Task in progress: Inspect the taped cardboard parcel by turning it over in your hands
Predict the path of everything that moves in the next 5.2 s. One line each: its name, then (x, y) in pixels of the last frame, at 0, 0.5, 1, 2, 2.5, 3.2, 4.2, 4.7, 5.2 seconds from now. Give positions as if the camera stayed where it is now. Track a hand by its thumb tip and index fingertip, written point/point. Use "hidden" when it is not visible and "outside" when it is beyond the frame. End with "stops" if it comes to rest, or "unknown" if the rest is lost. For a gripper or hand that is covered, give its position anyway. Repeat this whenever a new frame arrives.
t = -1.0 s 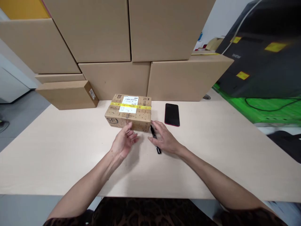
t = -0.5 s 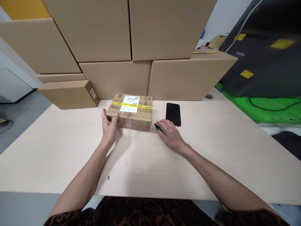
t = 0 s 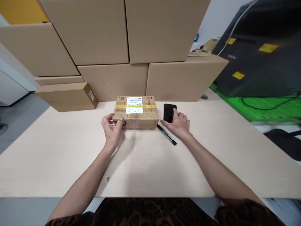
black smartphone with red case: (170, 113) (170, 110) (177, 104) (150, 121) (152, 121) (160, 112) (173, 112) (172, 113) (172, 106)
black marker pen: (167, 135) (167, 135) (167, 135) (167, 135) (167, 135) (167, 135) (167, 135) (167, 135) (162, 121)
left hand: (121, 118)/(112, 115) (120, 119)/(113, 116) (120, 118)/(113, 114) (150, 137)/(146, 122) (148, 136)/(147, 118) (142, 131)/(140, 114) (114, 112)/(107, 105) (110, 113)/(103, 107) (116, 112)/(119, 112)
right hand: (162, 119)/(174, 110) (169, 118)/(180, 111) (176, 106)/(185, 112) (153, 135)/(155, 117) (153, 136)/(156, 119) (161, 128)/(162, 129) (174, 119)/(178, 116) (170, 123)/(177, 124) (159, 126)/(157, 120)

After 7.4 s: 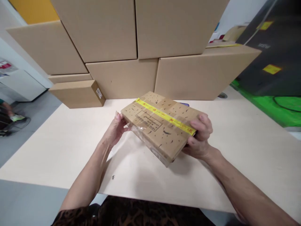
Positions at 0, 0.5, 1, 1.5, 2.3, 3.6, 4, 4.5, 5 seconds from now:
cardboard parcel with yellow tape: (162, 127) (148, 122) (158, 142) (163, 122) (158, 110) (157, 114) (155, 113) (155, 114) (155, 118)
left hand: (119, 112)/(133, 114) (120, 113)/(122, 111) (131, 119)/(126, 107) (149, 136)/(145, 114) unknown
right hand: (171, 137)/(179, 131) (192, 123)/(189, 108) (173, 136)/(164, 121) (180, 125)/(177, 114) (188, 116)/(184, 111) (203, 108)/(174, 107) (186, 117)/(180, 108) (197, 109)/(182, 108) (182, 122)/(178, 113)

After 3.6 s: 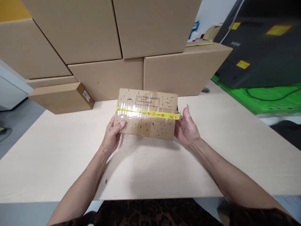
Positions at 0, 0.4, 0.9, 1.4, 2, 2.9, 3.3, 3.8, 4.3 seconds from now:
cardboard parcel with yellow tape: (147, 114) (145, 112) (144, 113) (145, 117) (142, 119) (156, 126) (159, 103) (144, 109) (156, 117)
left hand: (126, 121)/(125, 113) (124, 120)/(125, 115) (123, 120)/(122, 117) (115, 117)/(112, 107) (131, 127)/(128, 114) (127, 140)/(132, 117) (106, 118)/(116, 106) (131, 125)/(132, 116) (130, 125)/(129, 111)
right hand: (187, 105)/(162, 105) (173, 113)/(169, 106) (182, 105)/(170, 106) (170, 119)/(167, 110) (166, 128)/(160, 114) (183, 118)/(179, 99) (185, 106)/(181, 102) (167, 122)/(164, 109) (173, 115)/(167, 108)

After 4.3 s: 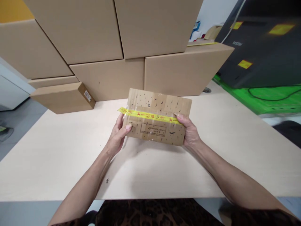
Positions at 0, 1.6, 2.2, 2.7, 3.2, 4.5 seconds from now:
cardboard parcel with yellow tape: (157, 117) (157, 128) (152, 115) (156, 117) (150, 104) (159, 116)
left hand: (131, 124)/(130, 111) (120, 115)/(129, 120) (131, 129)/(124, 118) (134, 128)/(128, 113) unknown
right hand: (174, 115)/(168, 108) (169, 125)/(173, 119) (165, 123)/(162, 110) (163, 130)/(161, 114) (167, 123)/(160, 118) (185, 111)/(178, 104)

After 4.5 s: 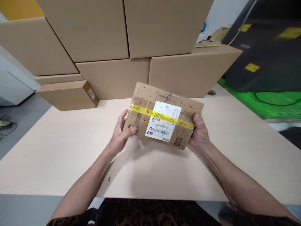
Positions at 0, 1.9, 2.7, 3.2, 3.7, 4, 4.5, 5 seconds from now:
cardboard parcel with yellow tape: (163, 116) (160, 120) (157, 127) (155, 131) (146, 109) (159, 109) (159, 107) (156, 115)
left hand: (136, 128)/(129, 111) (126, 141)/(132, 110) (135, 126)/(134, 111) (128, 120)/(125, 109) (126, 119)/(120, 115) (143, 138)/(124, 116) (147, 141)/(119, 110) (144, 142)/(120, 109)

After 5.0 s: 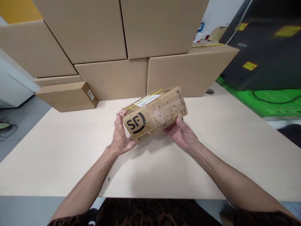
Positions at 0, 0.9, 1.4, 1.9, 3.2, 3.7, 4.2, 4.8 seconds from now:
cardboard parcel with yellow tape: (154, 115) (146, 116) (154, 117) (151, 116) (155, 105) (151, 107) (157, 106) (159, 117)
left hand: (143, 142)/(119, 110) (129, 130)/(113, 104) (119, 116)/(125, 106) (108, 115)/(124, 107) (126, 120)/(129, 113) (125, 116)/(130, 117) (121, 114)/(138, 117) (143, 138)/(131, 115)
right hand: (176, 117)/(169, 112) (174, 122)/(166, 111) (176, 115)/(169, 114) (190, 105)/(167, 110) (179, 110)/(172, 110) (179, 115)/(172, 106) (194, 114)/(180, 98) (195, 102)/(170, 105)

